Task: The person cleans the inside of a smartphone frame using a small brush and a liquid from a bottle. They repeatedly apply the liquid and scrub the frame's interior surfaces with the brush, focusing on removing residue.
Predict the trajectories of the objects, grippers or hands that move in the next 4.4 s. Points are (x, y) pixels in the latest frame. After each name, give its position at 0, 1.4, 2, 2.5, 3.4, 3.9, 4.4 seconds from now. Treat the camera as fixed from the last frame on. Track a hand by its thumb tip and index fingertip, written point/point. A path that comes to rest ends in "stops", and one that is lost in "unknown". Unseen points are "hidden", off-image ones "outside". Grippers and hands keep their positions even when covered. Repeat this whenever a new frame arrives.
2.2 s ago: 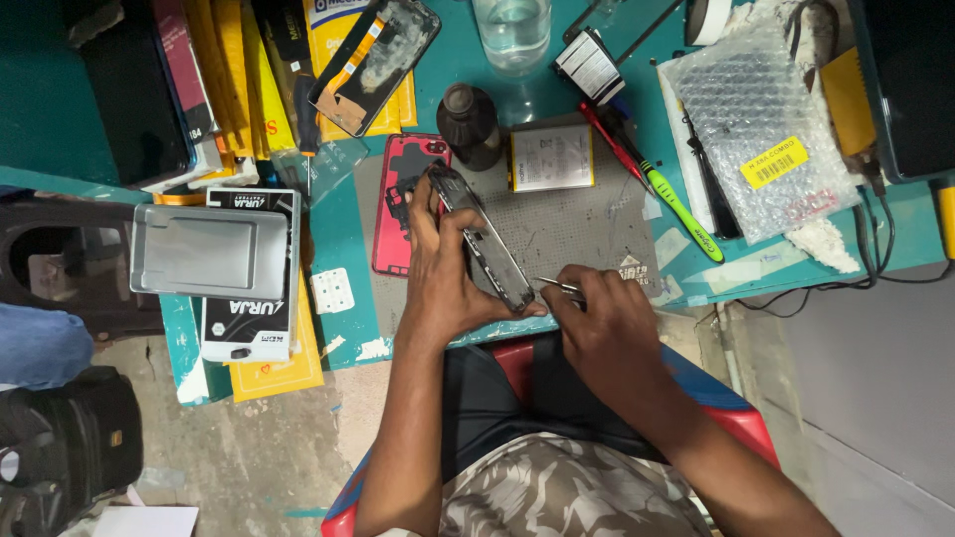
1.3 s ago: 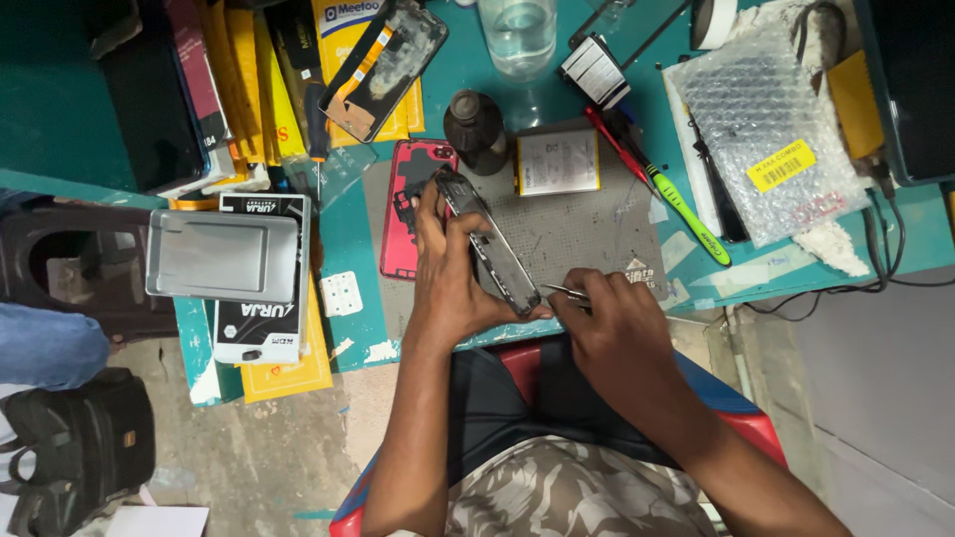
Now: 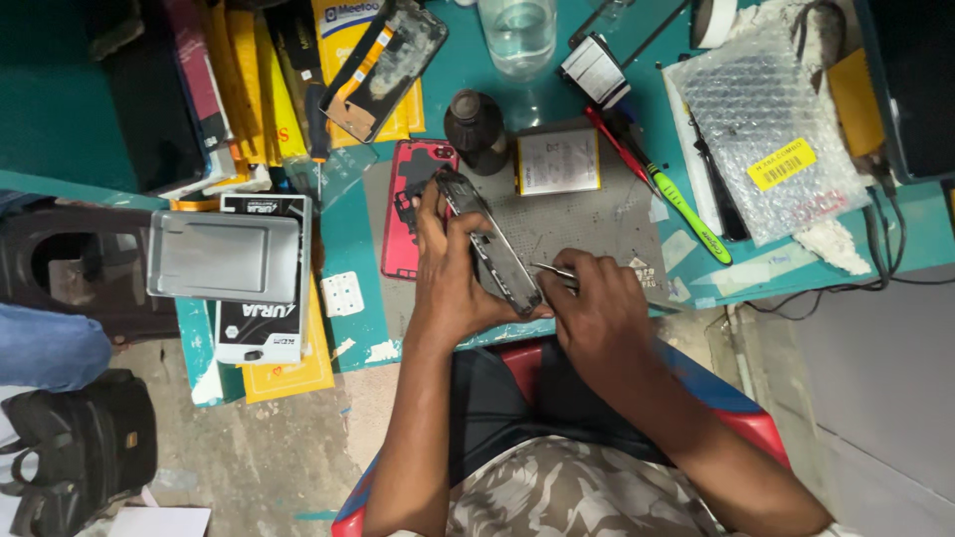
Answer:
smartphone frame: (491, 242) (479, 316) (434, 350) (459, 345) (414, 367) (462, 360) (473, 354)
metal tweezers: (564, 273) (607, 255) stops
left hand: (548, 313)/(483, 219) (541, 345)/(475, 330) (516, 359)/(401, 352) (513, 355)/(465, 388) (543, 402)/(375, 389) (482, 384)/(483, 428) (489, 367)/(476, 409)
right hand: (549, 314)/(545, 278) (563, 350)/(565, 343) (611, 330)/(613, 354) (562, 363)/(564, 353) (593, 370)/(599, 383) (562, 373)/(565, 369) (565, 387)/(574, 371)

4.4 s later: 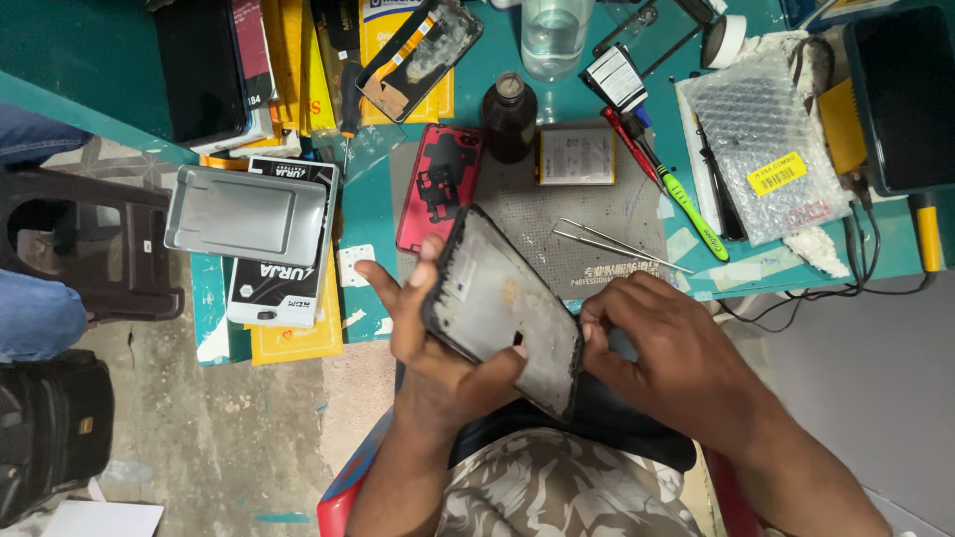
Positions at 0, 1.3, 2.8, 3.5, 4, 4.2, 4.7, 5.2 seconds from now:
smartphone frame: (504, 310) (456, 306) (452, 293) (409, 311) (443, 314) (467, 322) (480, 330) (480, 330)
green and black toothbrush: (679, 194) (662, 182) (622, 309) (660, 187) (659, 206) stops
left hand: (516, 326)/(507, 358) (566, 375)/(421, 305) (569, 340)/(419, 317) (541, 342)/(372, 333) (569, 362)/(404, 338) (539, 338)/(429, 340) (559, 345)/(443, 355) (555, 353)/(442, 357)
right hand: (589, 343)/(599, 327) (677, 191)/(680, 185) (647, 324)/(642, 312) (687, 185)/(683, 167) (636, 283)/(633, 259) (607, 332)/(596, 300) (605, 333)/(590, 312) (613, 336)/(596, 316)

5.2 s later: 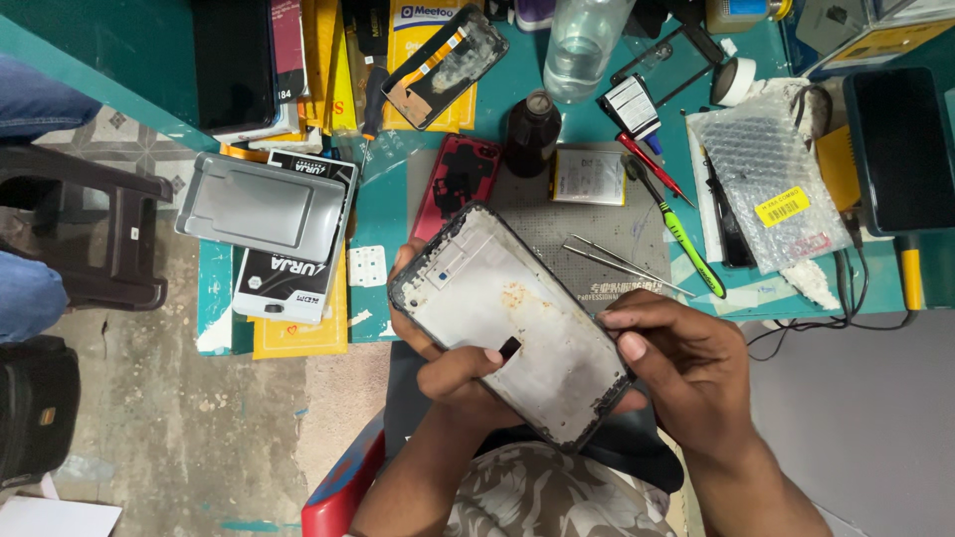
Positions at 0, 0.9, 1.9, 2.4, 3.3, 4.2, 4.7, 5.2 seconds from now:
smartphone frame: (510, 325) (514, 302) (391, 331) (411, 371) (427, 380) (452, 364) (483, 297) (511, 283)
metal tweezers: (624, 264) (624, 264) (624, 264) (624, 264) (624, 264) (624, 264) (624, 264) (597, 226)
dark brown bottle: (531, 134) (531, 134) (522, 139) (661, 173) (684, 190) (685, 157) (577, 96) (571, 94)
left hand: (578, 352)/(475, 348) (507, 419)/(507, 220) (469, 424)/(395, 241) (504, 478)/(411, 299) (509, 506)/(436, 304) (499, 486)/(458, 289) (545, 334)/(485, 252) (575, 320)/(504, 231)
right hand: (626, 342)/(611, 322) (621, 302)/(603, 282) (505, 170)/(545, 98) (651, 202)/(670, 199) (645, 232)/(642, 246) (651, 196)/(649, 198) (541, 124)/(592, 67) (603, 275)/(600, 249)

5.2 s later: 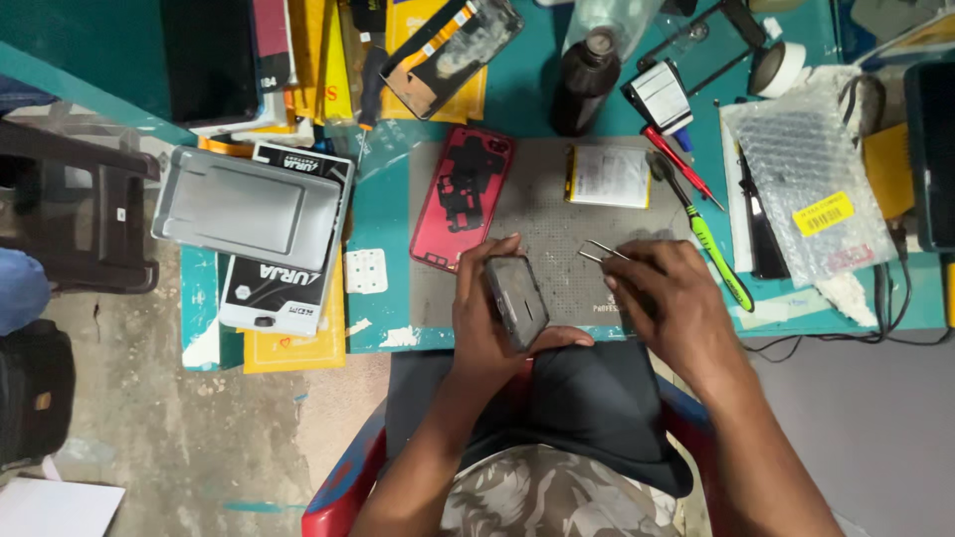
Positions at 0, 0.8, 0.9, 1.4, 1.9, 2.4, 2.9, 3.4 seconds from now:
smartphone frame: (515, 301) (506, 307) (505, 307) (507, 309) (507, 309) (505, 309) (483, 307) (473, 295)
metal tweezers: (612, 257) (599, 262) (596, 263) (593, 265) (589, 256) (584, 257) (590, 260) (605, 243)
left hand: (583, 342)/(508, 245) (578, 334)/(514, 249) (576, 335)/(514, 250) (574, 336)/(513, 254) (578, 339)/(511, 254) (579, 342)/(511, 256) (562, 347)/(505, 264) (555, 337)/(480, 251)
right hand: (616, 290)/(613, 263) (571, 312)/(559, 273) (568, 317)/(558, 272) (559, 322)/(552, 274) (570, 310)/(551, 270) (560, 301)/(543, 264) (566, 300)/(548, 272) (558, 281)/(540, 252)

